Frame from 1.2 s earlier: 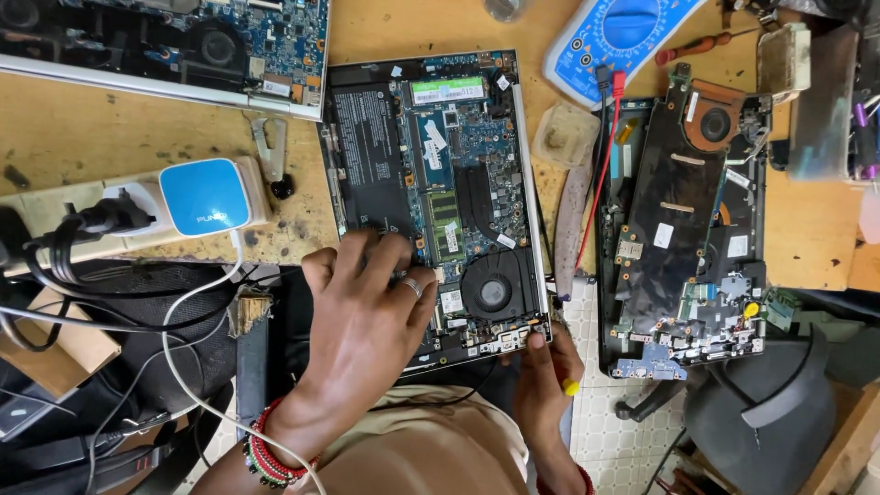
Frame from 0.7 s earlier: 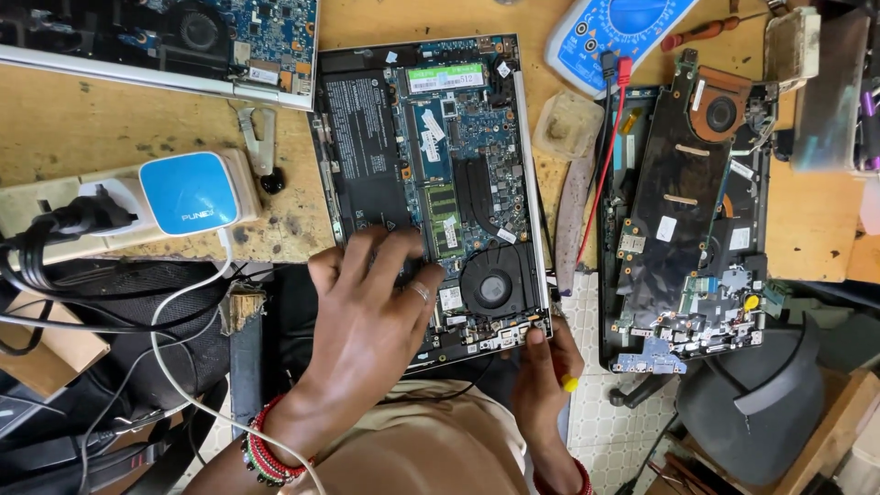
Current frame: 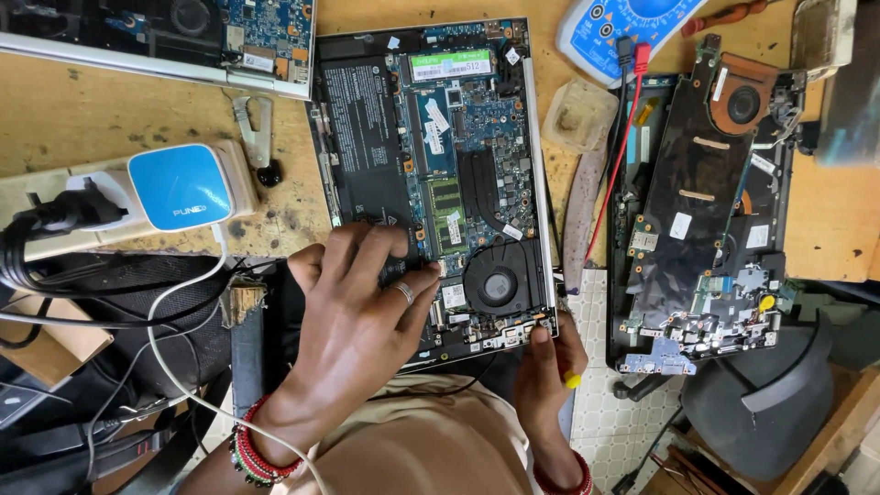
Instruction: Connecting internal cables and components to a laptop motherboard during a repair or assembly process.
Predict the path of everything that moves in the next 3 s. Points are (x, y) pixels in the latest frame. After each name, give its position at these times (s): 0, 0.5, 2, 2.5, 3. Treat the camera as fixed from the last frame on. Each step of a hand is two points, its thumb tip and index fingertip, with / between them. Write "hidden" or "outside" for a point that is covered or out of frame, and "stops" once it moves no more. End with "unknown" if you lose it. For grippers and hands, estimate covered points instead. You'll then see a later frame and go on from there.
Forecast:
left hand: (435, 268)/(428, 289) (428, 268)/(432, 270) (446, 264)/(437, 273) (453, 267)/(436, 275) (379, 341)/(327, 285)
right hand: (538, 330)/(537, 343) (538, 329)/(536, 344) (539, 332)/(558, 298) stops

